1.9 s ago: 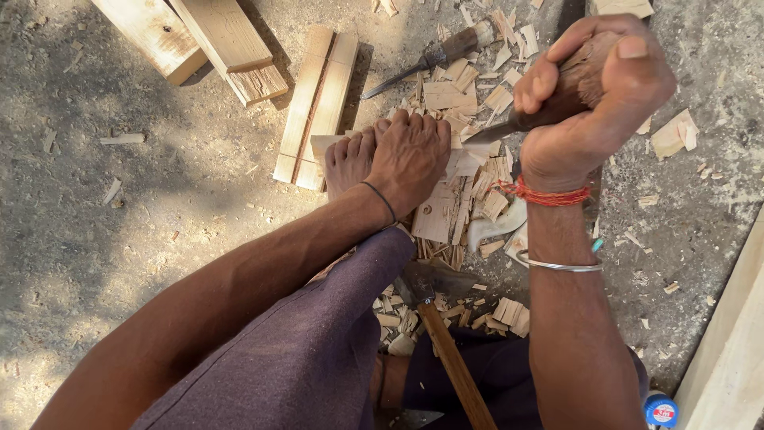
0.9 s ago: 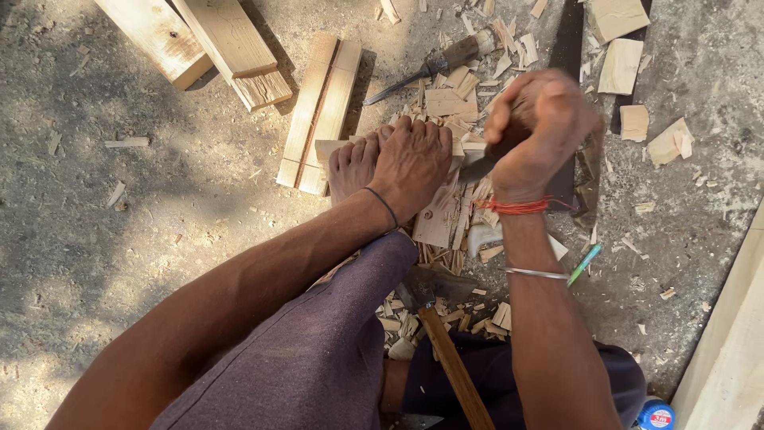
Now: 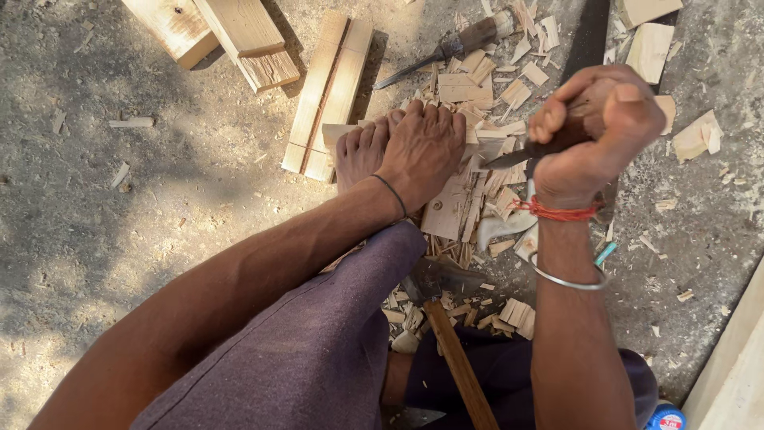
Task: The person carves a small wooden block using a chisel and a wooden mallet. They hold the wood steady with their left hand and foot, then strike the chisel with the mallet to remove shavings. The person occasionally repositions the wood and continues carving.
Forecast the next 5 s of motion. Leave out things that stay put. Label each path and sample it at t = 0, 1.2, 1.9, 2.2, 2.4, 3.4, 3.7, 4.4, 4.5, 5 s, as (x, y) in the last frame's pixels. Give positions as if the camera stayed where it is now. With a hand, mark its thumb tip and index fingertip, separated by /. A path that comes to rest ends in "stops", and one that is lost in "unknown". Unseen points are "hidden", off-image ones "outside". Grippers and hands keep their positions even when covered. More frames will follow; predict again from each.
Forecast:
wide chisel with thick brown wooden handle: (552, 141) (557, 131) (534, 144) (568, 137) (574, 145) (554, 122) (547, 117) (572, 120) (519, 139) (588, 119)
right hand: (674, 103)/(592, 87) (670, 84)/(575, 88) (639, 120)/(571, 89) (665, 136)/(589, 100) (644, 134)/(575, 107) (699, 107)/(599, 82) (668, 98)/(578, 85) (697, 71)/(587, 67) (659, 65)/(566, 71) (683, 126)/(594, 90)

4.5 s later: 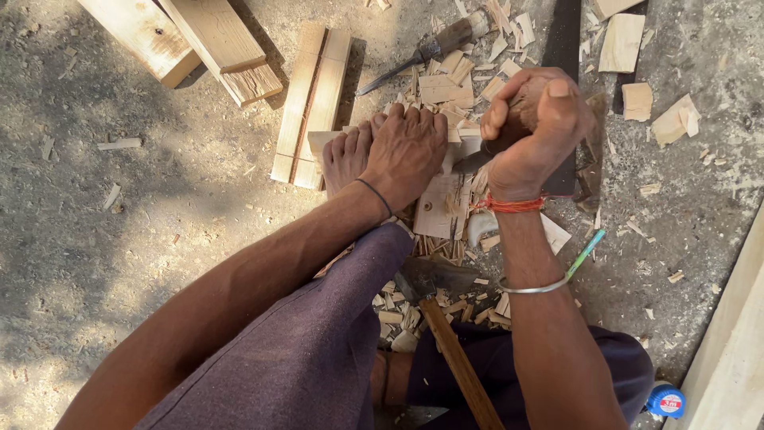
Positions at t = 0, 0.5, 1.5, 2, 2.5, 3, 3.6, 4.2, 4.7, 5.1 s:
wide chisel with thick brown wooden handle: (504, 141) (570, 117) (507, 146) (581, 122) (588, 127) (539, 137) (510, 149) (527, 178) (531, 173) (535, 163)
left hand: (431, 147)/(426, 133) (430, 150)/(424, 136) (434, 148)/(426, 131) (434, 156)/(425, 132) (435, 154)/(426, 132) (432, 151)/(426, 132) (432, 148)/(428, 132) (428, 169)/(422, 140) (427, 157)/(441, 116) (426, 145)/(423, 140)
right hand: (630, 63)/(545, 73) (660, 120)/(575, 89) (618, 102)/(553, 92) (692, 114)/(596, 89) (686, 110)/(594, 82) (642, 121)/(570, 101) (590, 117)/(534, 115) (574, 164)/(522, 152) (580, 164)/(526, 150) (587, 151)/(529, 142)

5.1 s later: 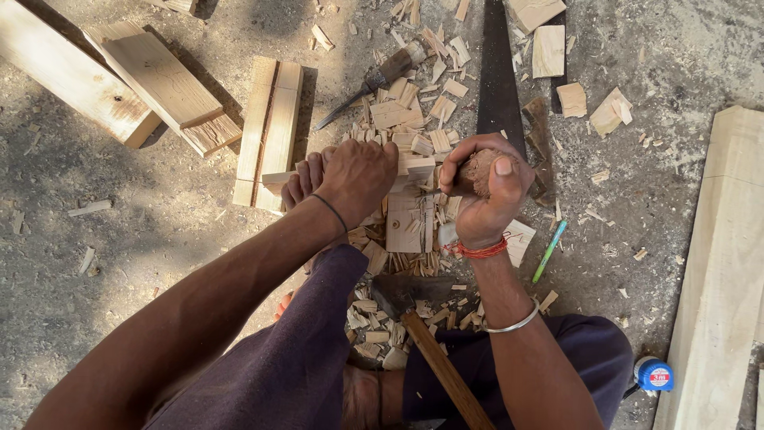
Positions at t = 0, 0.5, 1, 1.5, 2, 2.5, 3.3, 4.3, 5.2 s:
wide chisel with thick brown wooden handle: (468, 177) (457, 147) (468, 160) (528, 147) (440, 165) (467, 169) (483, 172) (442, 169) (463, 162)
left hand: (378, 172)/(374, 167) (391, 185)/(377, 164) (391, 183)/(378, 160) (387, 177)/(378, 159) (388, 176)/(381, 158) (388, 170)/(379, 158) (389, 179)/(381, 155) (388, 177)/(379, 146) (390, 182)/(380, 146)
right hand: (507, 160)/(461, 158) (536, 105)/(473, 111) (544, 135)/(483, 116) (566, 135)/(495, 127) (525, 135)/(472, 125) (536, 146)/(479, 138) (548, 165)/(484, 142) (510, 139)/(467, 126) (512, 139)/(465, 133)

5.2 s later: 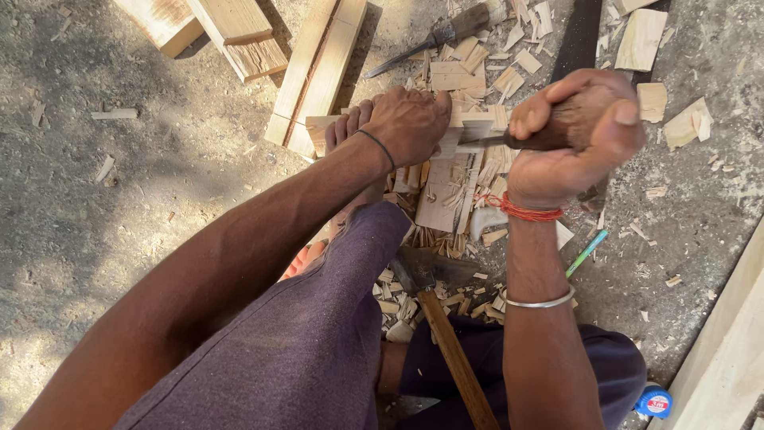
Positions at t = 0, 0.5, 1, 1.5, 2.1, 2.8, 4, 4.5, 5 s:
wide chisel with thick brown wooden handle: (543, 135) (536, 173) (526, 178) (531, 175) (522, 165) (619, 258) (635, 259) stops
wooden block with tenon ends: (400, 131) (396, 136) (435, 68) outside outside stops
hand saw with white handle: (577, 60) (577, 60) (577, 60) (577, 60) (577, 60) (577, 60) (721, 63) (676, 64) (692, 183)
left hand: (434, 147)/(432, 104) (461, 144)/(451, 121) outside outside (334, 97)/(332, 64) (328, 92)/(327, 66) (333, 98)/(325, 63) stops
right hand: (617, 118)/(551, 102) (595, 167)/(541, 148) (579, 165)/(521, 151) (577, 162)/(522, 145) (551, 182)/(507, 128) (707, 219)/(673, 226) (617, 168)/(623, 166) (601, 151)/(600, 166) (650, 269)/(628, 258)

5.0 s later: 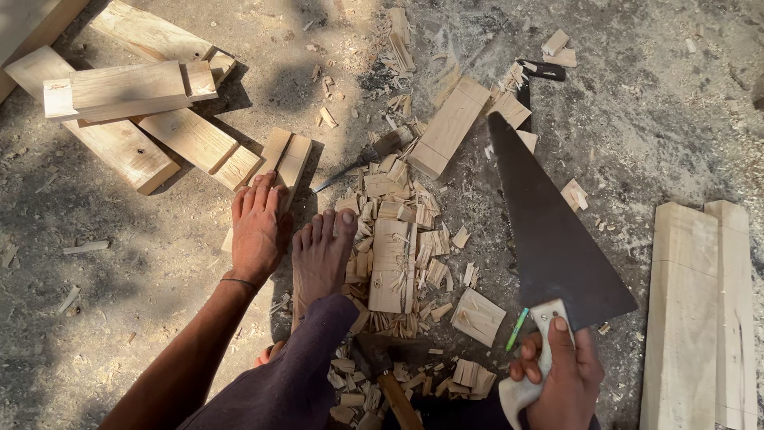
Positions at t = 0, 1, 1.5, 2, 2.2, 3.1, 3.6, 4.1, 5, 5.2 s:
wide chisel with thick brown wooden handle: (562, 316) (562, 316) (562, 316) (562, 316) (562, 316) (562, 316) (562, 316) (567, 319) (420, 157) (428, 178)
plain wooden block with pencil lines: (450, 127) (453, 123) (452, 127) (443, 193) (443, 206) (364, 233) (366, 231) (364, 235) (327, 228) (327, 228)
hand saw with white handle: (555, 251) (504, 182) stops
adze hammer with wooden handle: (402, 406) (402, 406) (402, 406) (402, 406) (402, 406) (402, 406) (402, 406) (402, 406) (402, 406) (412, 425)
left hand: (293, 212)/(282, 189) (433, 166)/(434, 149) (452, 170)/(423, 143) (453, 248)/(424, 213) (444, 272)/(427, 241) (324, 206)/(316, 213) (326, 216)/(312, 224) (326, 218)/(306, 234) (460, 165)/(452, 133) (480, 189)/(467, 146)
right hand: (561, 322)/(547, 316) (473, 286)/(465, 281) (478, 285)/(469, 279) (459, 219)/(451, 225) (445, 228)/(448, 223) (383, 273)/(418, 217) (390, 301)/(410, 253) (564, 305)/(592, 307) (431, 300)/(436, 320) (387, 374)/(403, 403)

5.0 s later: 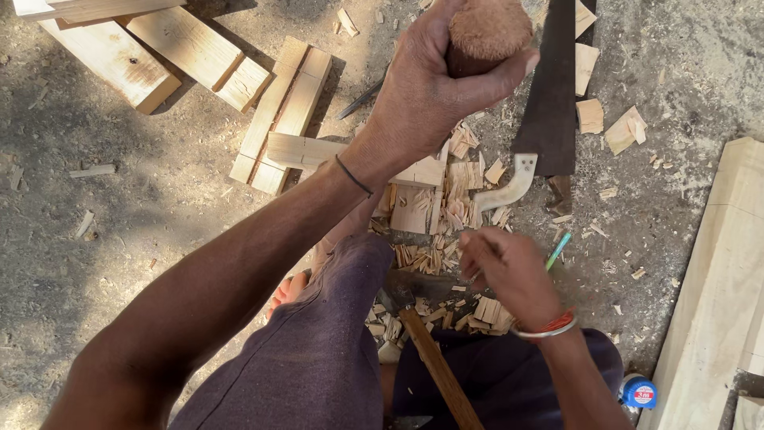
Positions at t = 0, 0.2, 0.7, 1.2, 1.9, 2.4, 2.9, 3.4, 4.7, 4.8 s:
wide chisel with thick brown wooden handle: (475, 60) (485, 88) (458, 89) (485, 91) (486, 116) (488, 102) (486, 117) (482, 115) (506, 104) (489, 91)
adze hammer with wooden handle: (432, 356) (433, 361) (438, 354) (441, 354) (608, 183) (735, 187) (755, 238) (600, 221) (602, 266) (590, 268)
left hand: (520, 75)/(514, 29) (545, 107)/(534, 47) (504, 93)/(496, 74) (533, 123)/(527, 57) (526, 156)/(532, 83) (521, 130)/(519, 94) (520, 145)/(513, 106) (512, 126)/(499, 107) (546, 126)/(524, 57) (540, 124)/(519, 61)
right hand: (459, 239)/(461, 259) (405, 308)/(419, 335) (411, 293)/(393, 333) (413, 297)/(400, 329) (600, 162)/(600, 169) (694, 127)/(667, 157) (750, 116)/(706, 157) (563, 190)/(563, 220) (565, 236)/(562, 247) (553, 231)/(554, 250)

